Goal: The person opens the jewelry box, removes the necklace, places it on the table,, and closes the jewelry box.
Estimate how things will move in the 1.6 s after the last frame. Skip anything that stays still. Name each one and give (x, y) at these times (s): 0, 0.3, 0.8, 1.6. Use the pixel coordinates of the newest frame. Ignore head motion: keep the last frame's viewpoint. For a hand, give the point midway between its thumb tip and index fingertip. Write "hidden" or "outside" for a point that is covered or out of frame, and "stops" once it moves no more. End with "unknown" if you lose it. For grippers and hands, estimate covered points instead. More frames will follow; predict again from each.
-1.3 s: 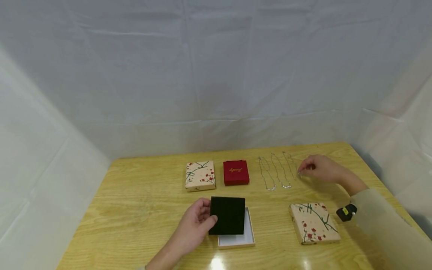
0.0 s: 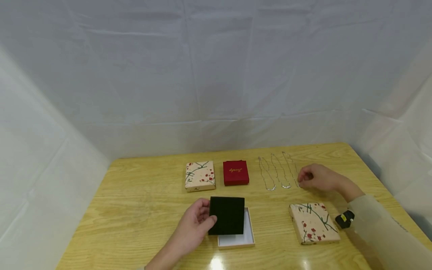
right hand: (290, 182) (291, 177) (281, 173) (251, 198)

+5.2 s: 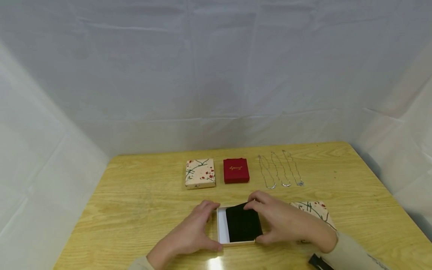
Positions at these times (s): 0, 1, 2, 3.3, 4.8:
black square foam insert: (244, 223) (236, 224) stops
right hand: (243, 221) (236, 224) (233, 224) (234, 224) (288, 215)

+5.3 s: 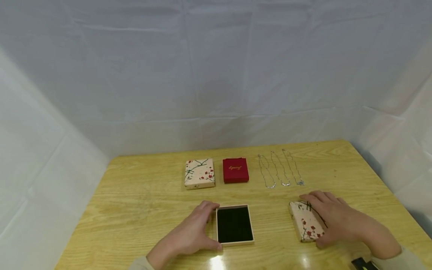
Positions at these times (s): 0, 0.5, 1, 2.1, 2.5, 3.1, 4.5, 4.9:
jewelry box base with white interior: (234, 225) (234, 225) (235, 226) (235, 225) (235, 225) (235, 226) (232, 243) (231, 244)
cream floral jewelry box lid: (313, 221) (313, 220) (312, 219) (287, 211) (275, 211) (258, 215) (236, 221) (235, 222)
right hand: (297, 218) (297, 219) (295, 216) (273, 208) (262, 209) (247, 212) (225, 218) (224, 218)

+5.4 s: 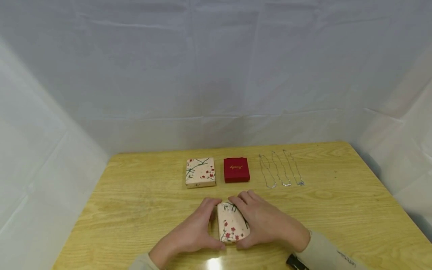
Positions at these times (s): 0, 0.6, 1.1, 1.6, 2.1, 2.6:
right hand: (225, 218) (237, 218) (239, 218) (239, 217) stops

